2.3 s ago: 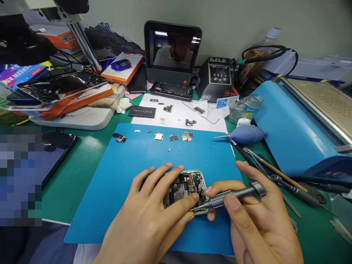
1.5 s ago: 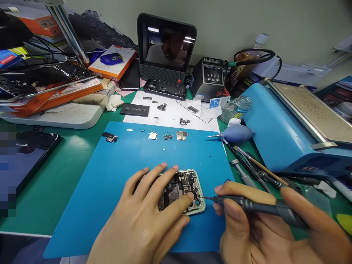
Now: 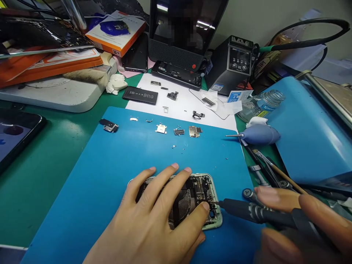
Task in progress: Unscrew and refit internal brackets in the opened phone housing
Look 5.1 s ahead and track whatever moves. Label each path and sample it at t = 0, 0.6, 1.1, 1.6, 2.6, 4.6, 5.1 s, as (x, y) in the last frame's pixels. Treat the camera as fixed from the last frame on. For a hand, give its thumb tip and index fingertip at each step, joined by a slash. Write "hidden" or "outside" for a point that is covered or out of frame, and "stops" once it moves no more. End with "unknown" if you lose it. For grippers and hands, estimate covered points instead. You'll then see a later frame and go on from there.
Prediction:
dark gray precision screwdriver: hidden hidden (249, 202) (275, 176) (235, 199) (269, 212) (250, 207)
left hand: (203, 218)/(205, 205) (205, 217)/(204, 204) (201, 227)/(207, 207) (191, 219)/(211, 204) (194, 221)/(205, 208) (173, 214)/(205, 207) (181, 217)/(202, 207)

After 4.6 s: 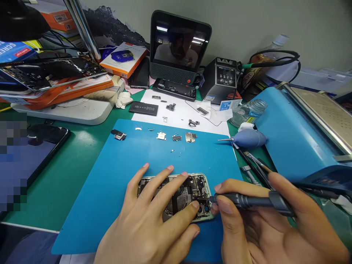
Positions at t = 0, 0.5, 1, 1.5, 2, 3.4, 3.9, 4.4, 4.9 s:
dark gray precision screwdriver: (249, 201) (232, 197) (229, 200) (225, 204) (223, 202) hidden hidden (306, 214) (306, 214)
silver-gray precision screwdriver: hidden hidden hidden hidden hidden (256, 199) (256, 178) (263, 197) (227, 196)
left hand: (173, 210)/(199, 202) (179, 212)/(197, 201) (195, 215)/(197, 202) (195, 215)/(197, 203) (192, 220)/(198, 205) (186, 218)/(193, 208) unknown
right hand: (217, 190)/(255, 176) (205, 192)/(224, 174) unknown

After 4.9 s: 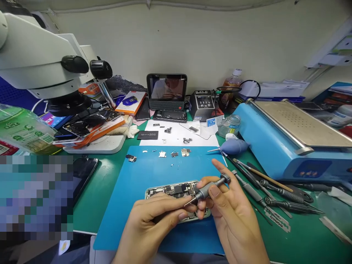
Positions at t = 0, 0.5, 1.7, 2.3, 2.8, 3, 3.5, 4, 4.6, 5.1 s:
silver-gray precision screwdriver: (208, 191) (207, 192) (207, 191) (241, 198) (221, 196) (220, 196) (211, 199) (212, 199) (213, 194) (252, 175)
left hand: (183, 209)/(197, 201) (188, 209)/(197, 199) (189, 212)/(197, 201) (192, 209)/(196, 204) (188, 215)/(196, 208) (188, 215)/(196, 210) (191, 213)/(197, 217) (190, 213)/(198, 219) unknown
right hand: (212, 182)/(214, 160) (210, 182)/(211, 161) (206, 180)/(208, 162) (224, 191)/(248, 172) (208, 200)/(211, 178) (207, 201)/(212, 178) (221, 200)/(215, 182) (219, 199)/(213, 183) (212, 199)/(210, 179) (244, 170)/(256, 156)

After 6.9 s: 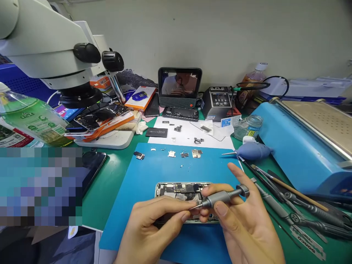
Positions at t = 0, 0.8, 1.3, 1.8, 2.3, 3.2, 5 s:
left hand: (190, 210)/(197, 204) (190, 214)/(199, 205) (190, 215)/(200, 204) (191, 218)/(203, 206) (195, 219)/(204, 208) (194, 221)/(206, 211) unknown
right hand: (221, 192)/(228, 162) (221, 194)/(227, 164) (217, 195)/(225, 165) (217, 197)/(223, 166) stops

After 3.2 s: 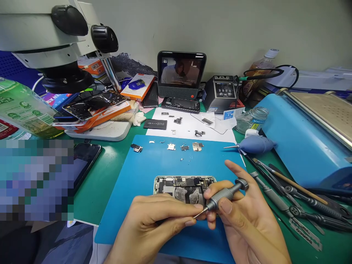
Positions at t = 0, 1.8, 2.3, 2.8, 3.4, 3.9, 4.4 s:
silver-gray precision screwdriver: (223, 197) hidden (248, 195) (247, 187) (254, 174) (257, 188) (236, 202)

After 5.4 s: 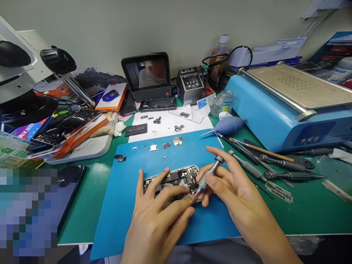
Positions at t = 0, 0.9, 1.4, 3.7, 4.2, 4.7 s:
silver-gray precision screwdriver: (207, 180) (207, 179) (207, 179) (209, 169) (207, 164) (242, 164)
left hand: (181, 200)/(197, 194) (178, 198)/(196, 200) (178, 198)/(197, 199) (194, 198)/(195, 198) (181, 197)/(195, 195) (175, 196)/(175, 174)
right hand: (208, 168)/(205, 148) (208, 171)/(205, 149) (208, 169)/(205, 149) (213, 171)/(207, 154) (207, 176)/(204, 150) (230, 163)/(246, 143)

